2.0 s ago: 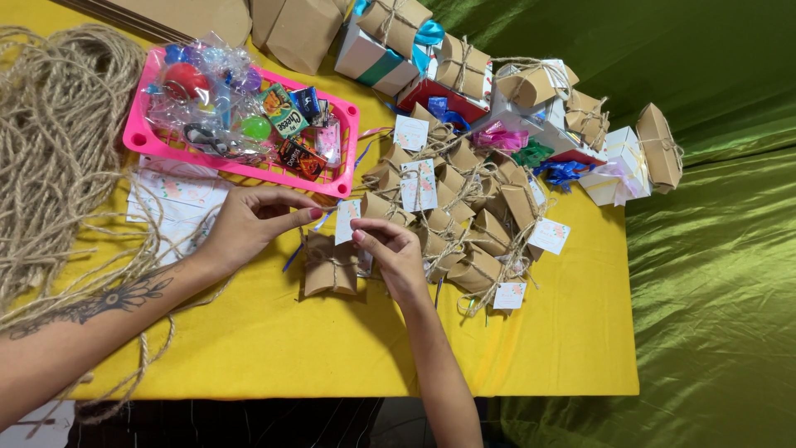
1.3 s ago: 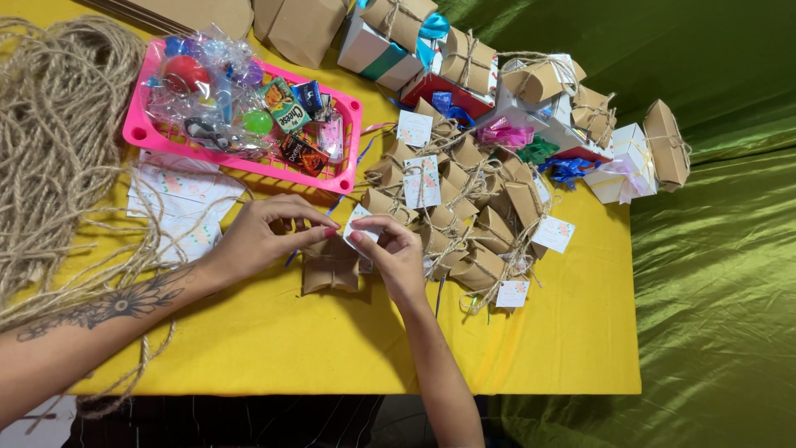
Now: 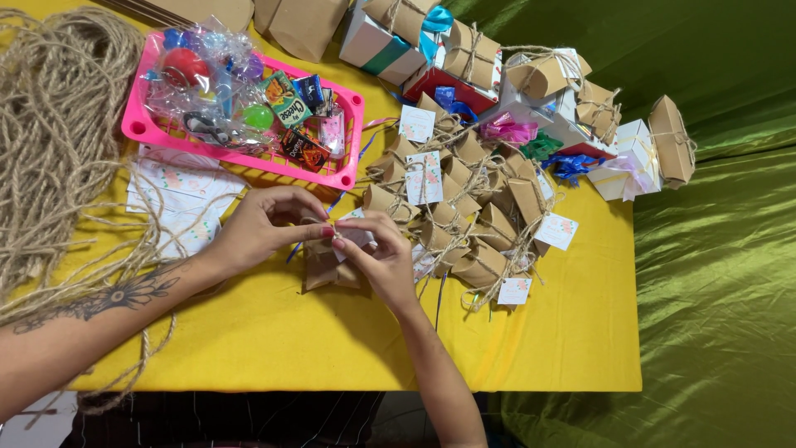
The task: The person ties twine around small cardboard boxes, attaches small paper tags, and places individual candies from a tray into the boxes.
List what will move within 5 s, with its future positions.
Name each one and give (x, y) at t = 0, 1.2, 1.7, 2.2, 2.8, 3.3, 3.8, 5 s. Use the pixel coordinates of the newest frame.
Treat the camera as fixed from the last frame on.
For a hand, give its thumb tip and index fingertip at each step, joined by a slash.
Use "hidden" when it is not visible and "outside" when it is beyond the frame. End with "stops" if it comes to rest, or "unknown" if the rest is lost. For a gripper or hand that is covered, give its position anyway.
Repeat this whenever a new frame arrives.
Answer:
small kraft pillow box tied with twine: (332, 263) (332, 263) (332, 263) (332, 263) (332, 263) (336, 236) (341, 232) (333, 241)
white floral paper tag: (351, 228) (316, 255) (335, 244) (331, 224) (334, 216) (338, 209) stops
piece of jute twine: (335, 239) (328, 263) (317, 260) (339, 254) (345, 253) (340, 234) (340, 223) (343, 217)
left hand: (332, 234)/(332, 212) (316, 228)/(330, 221) (309, 256)/(301, 263) (299, 227)/(312, 225) (332, 247)/(323, 256) (327, 219)/(333, 228) (328, 219)/(333, 221) (320, 226)/(338, 209)
right hand: (337, 241)/(343, 221) (312, 331)/(318, 332) (294, 325)/(283, 319) (394, 275)/(391, 272) (361, 262)/(369, 269) (358, 229)/(345, 241) (356, 223)/(349, 219) (359, 231)/(355, 214)

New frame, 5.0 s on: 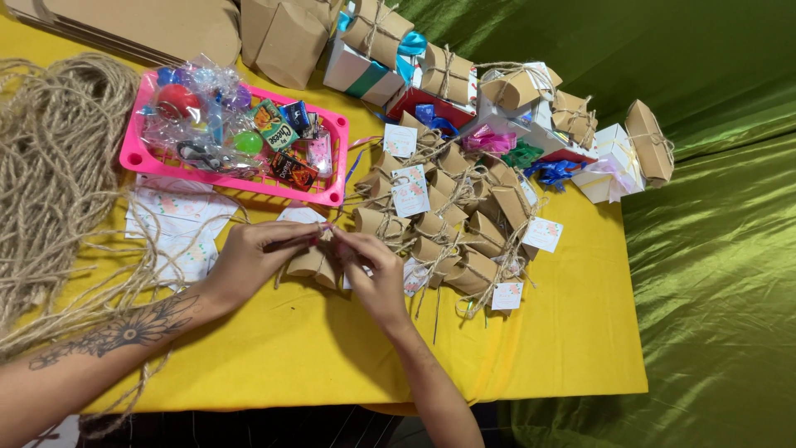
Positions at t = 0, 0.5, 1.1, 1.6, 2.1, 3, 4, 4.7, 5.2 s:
piece of jute twine: (326, 235) (326, 250) (327, 249) (323, 247) (317, 259) (320, 259) (315, 260) (313, 265) (309, 258)
left hand: (304, 245)/(321, 228) (311, 251)/(326, 242) (313, 256)/(331, 239) (316, 255)/(327, 231) (309, 256)/(320, 240) (318, 260)/(326, 225) (307, 254)/(322, 225) (301, 257)/(320, 231) (299, 238)/(301, 221)
right hand: (343, 248)/(338, 231) (332, 251)/(340, 223) (345, 246)/(349, 232) (336, 252)/(332, 236) (324, 258)/(316, 250) (332, 251)/(331, 250) (327, 262)/(327, 262) (325, 263)/(325, 265) (329, 269)/(326, 269)

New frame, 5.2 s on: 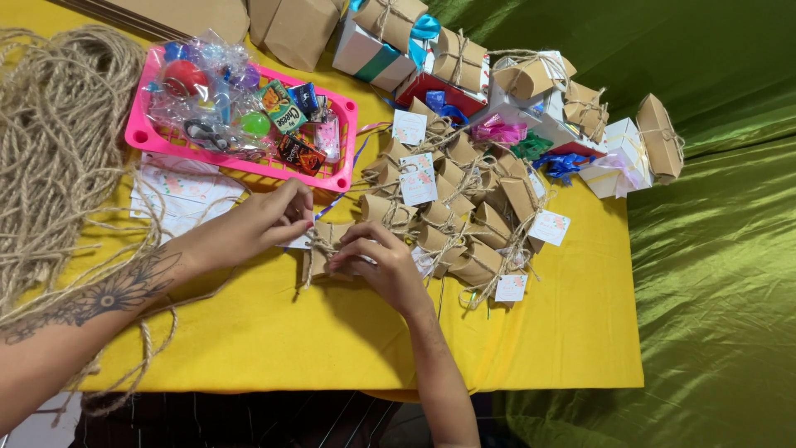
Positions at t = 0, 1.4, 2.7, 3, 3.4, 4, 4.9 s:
small kraft pillow box tied with twine: (331, 251) (342, 229) (478, 200) stops
white floral paper tag: (296, 240) (288, 224) (440, 194) stops
piece of jute twine: (318, 246) (337, 238) (476, 201) stops
plain kraft pillow box: (301, 31) (301, 31) (301, 31) (301, 31) (313, 20) (316, 153) (322, 267)
black item in clear wrapper: (208, 134) (208, 134) (208, 134) (208, 134) (208, 134) (208, 134) (236, 175)
left hand: (308, 226)/(310, 208) (325, 228)/(333, 199) (329, 254)/(316, 255) (342, 73)/(331, 72) (316, 38)/outside (314, 151)/(304, 123) (249, 193)/(276, 161)
right hand: (337, 258)/(335, 258) (337, 266)/(365, 199) (318, 260)/(330, 237) (295, 275)/(294, 252) (291, 272)/(290, 257) (305, 262)/(329, 229) (283, 287)/(330, 220)

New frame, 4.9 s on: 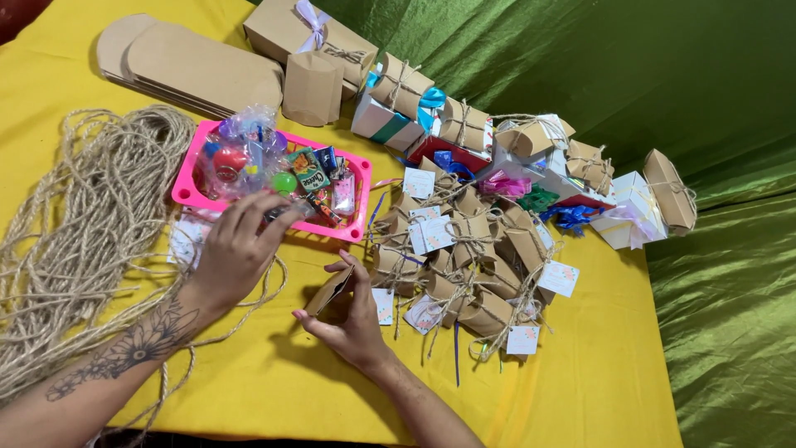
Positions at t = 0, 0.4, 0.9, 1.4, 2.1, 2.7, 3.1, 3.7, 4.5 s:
plain kraft pillow box: (332, 296) (332, 296) (336, 294) (349, 291) (356, 286) (348, 267) (347, 268) (345, 276) (333, 273)
black item in clear wrapper: (264, 214) (259, 217) (237, 165) (294, 212) stops
left hand: (273, 230)/(298, 203) (277, 224)/(285, 206) (204, 179)/(184, 166) (323, 294)/(324, 236) (352, 316)/(364, 253) (347, 299)/(352, 243) (343, 303)/(349, 240) (347, 307)/(356, 243) (337, 286)/(354, 257)
right hand: (296, 314)/(341, 254) (296, 314)/(342, 254) (297, 313)/(342, 254) (312, 306)/(361, 247) (341, 307)/(381, 261) (332, 301)/(376, 270) (342, 295)/(368, 264) (343, 303)/(354, 269) (329, 294)/(345, 265)

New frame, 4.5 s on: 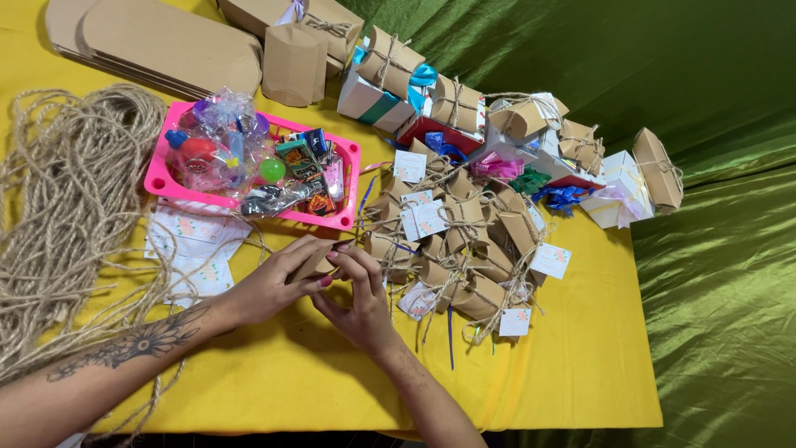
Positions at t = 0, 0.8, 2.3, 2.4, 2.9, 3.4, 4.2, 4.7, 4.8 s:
plain kraft pillow box: (318, 264) (322, 264) (329, 268) (328, 266) (327, 272) (323, 271) (305, 287) (329, 282) (340, 287)
left hand: (323, 275)/(340, 244) (320, 274)/(345, 246) (322, 256)/(336, 236) (321, 259)/(338, 233) (319, 256)/(341, 241) (338, 320)/(334, 217) (315, 285)/(338, 251) (316, 288)/(335, 232) (325, 304)/(348, 244)
right hand: (315, 284)/(330, 254) (307, 298)/(320, 265) (333, 275)/(359, 242) (333, 273)/(357, 241) (333, 275)/(350, 255) (349, 264)/(359, 257) (292, 324)/(316, 273) (308, 316)/(346, 269) (314, 316)/(355, 256)

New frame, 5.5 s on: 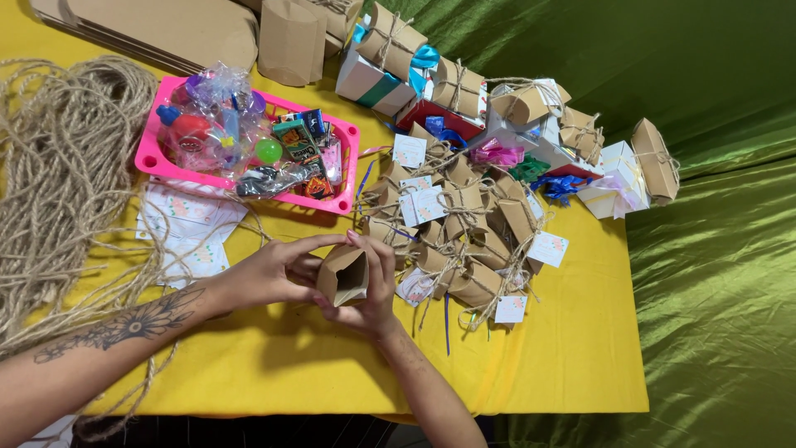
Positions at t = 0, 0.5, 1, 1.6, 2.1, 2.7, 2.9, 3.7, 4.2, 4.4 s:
plain kraft pillow box: (343, 275) (341, 283) (335, 281) (335, 298) (337, 295) (342, 291) stops
left hand: (322, 304)/(349, 237) (330, 268)/(357, 263) (327, 271)/(348, 265) (324, 283)/(349, 271) (325, 279)/(350, 268) (320, 277)/(340, 262) (321, 277)/(338, 261) (321, 273)/(341, 259) (322, 271)/(339, 250) (327, 273)/(342, 255)
right hand: (314, 294)/(354, 237) (310, 302)/(358, 244) (306, 300)/(350, 241) (307, 316)/(343, 257) (311, 312)/(347, 254) (313, 311)/(353, 254) (311, 312)/(352, 253) (311, 310)/(350, 248) (311, 303)/(352, 245) (312, 300)/(351, 248)

